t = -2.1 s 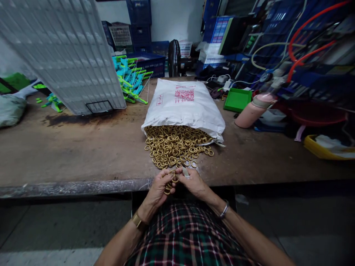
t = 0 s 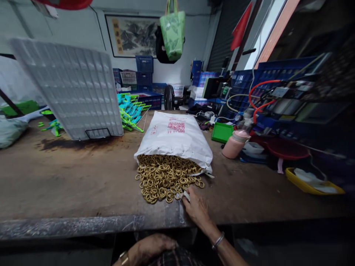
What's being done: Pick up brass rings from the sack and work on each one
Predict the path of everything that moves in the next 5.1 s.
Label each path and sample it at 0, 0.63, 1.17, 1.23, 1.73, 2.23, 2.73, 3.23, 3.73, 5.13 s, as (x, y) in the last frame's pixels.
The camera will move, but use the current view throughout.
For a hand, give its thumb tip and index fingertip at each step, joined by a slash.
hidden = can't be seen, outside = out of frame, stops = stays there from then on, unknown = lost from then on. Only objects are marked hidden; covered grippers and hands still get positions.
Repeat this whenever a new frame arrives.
small white utility knife: (186, 196) (184, 195) (180, 196) (180, 196) (180, 206) (177, 210) (179, 194) (177, 192) (181, 195) (173, 208)
right hand: (186, 196)/(185, 194) (175, 194)/(177, 197) (174, 194)/(176, 202) (174, 194)/(176, 202) (179, 207)/(176, 210) (180, 214)/(174, 210) (180, 195)/(177, 192) (179, 195)/(175, 192) (174, 196)/(176, 205) (178, 213)/(171, 208)

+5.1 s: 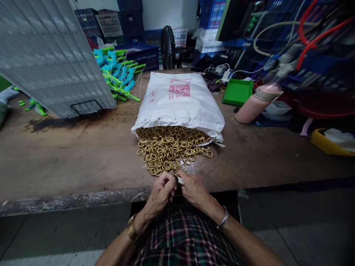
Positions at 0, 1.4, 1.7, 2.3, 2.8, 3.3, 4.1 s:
small white utility knife: (179, 180) (185, 174) (184, 170) (187, 171) (180, 178) (179, 168) (183, 167)
left hand: (174, 178)/(172, 185) (176, 174)/(175, 180) (176, 175)/(177, 179) (173, 174)/(174, 181) (176, 176)/(175, 184) (167, 175)/(170, 181) (173, 172)/(172, 177)
right hand: (184, 184)/(177, 180) (179, 173)/(179, 176) (177, 169)/(181, 180) (181, 171)/(180, 177) (184, 182)/(177, 180) (180, 170)/(175, 164) (174, 169)/(175, 174)

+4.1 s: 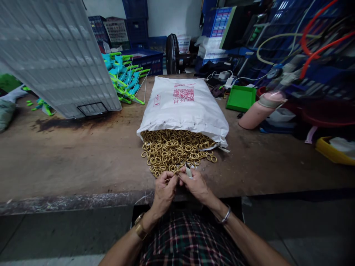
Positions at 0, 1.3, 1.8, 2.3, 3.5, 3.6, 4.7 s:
small white utility knife: (188, 171) (182, 182) (188, 169) (185, 165) (189, 169) (189, 170) (181, 177)
brass ring: (177, 173) (178, 182) hidden hidden hidden hidden hidden
brass ring: hidden hidden hidden hidden (179, 167) (180, 168) (177, 177)
left hand: (178, 176)/(177, 181) (178, 180)/(176, 185) (172, 180)/(173, 186) (169, 180)/(171, 184) (179, 167)/(179, 170) (180, 168)/(179, 171) (177, 174)/(176, 179)
right hand: (179, 173)/(179, 178) (185, 186)/(179, 183) (186, 170)/(186, 169) (187, 167)/(185, 167) (182, 168)/(180, 171) (183, 169)/(182, 174) (185, 181)/(181, 180)

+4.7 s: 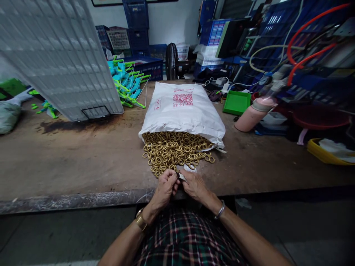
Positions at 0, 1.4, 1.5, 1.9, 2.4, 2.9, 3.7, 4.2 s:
small white utility knife: (181, 177) (184, 173) (184, 172) (184, 171) (186, 173) (179, 178) (182, 167) (191, 167)
left hand: (177, 173)/(176, 177) (175, 174)/(174, 177) (175, 174)/(174, 177) (177, 175)/(177, 180) (176, 175)/(176, 179) (176, 176)/(174, 182) (169, 175)/(171, 178) (178, 175)/(178, 173)
right hand: (185, 180)/(180, 179) (178, 172)/(178, 176) (178, 170)/(179, 176) (178, 170)/(180, 178) (181, 173)/(181, 179) (184, 182)/(179, 178) (186, 170)/(183, 167) (183, 170)/(180, 168)

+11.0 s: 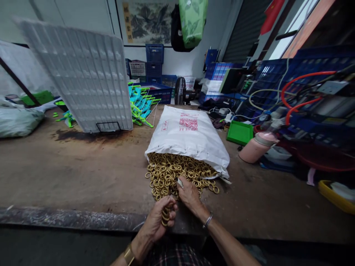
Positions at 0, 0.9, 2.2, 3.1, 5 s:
small white utility knife: (180, 183) (192, 193) (189, 207) (186, 196) hidden
bunch of brass rings: (166, 215) hidden hidden (171, 224) hidden
left hand: (170, 197)/(173, 202) (178, 202)/(184, 199) (181, 203)/(180, 211) (177, 206)/(179, 216) unknown
right hand: (180, 184)/(178, 186) (183, 198)/(182, 196) (187, 205)/(184, 209) (186, 197)/(185, 198) unknown

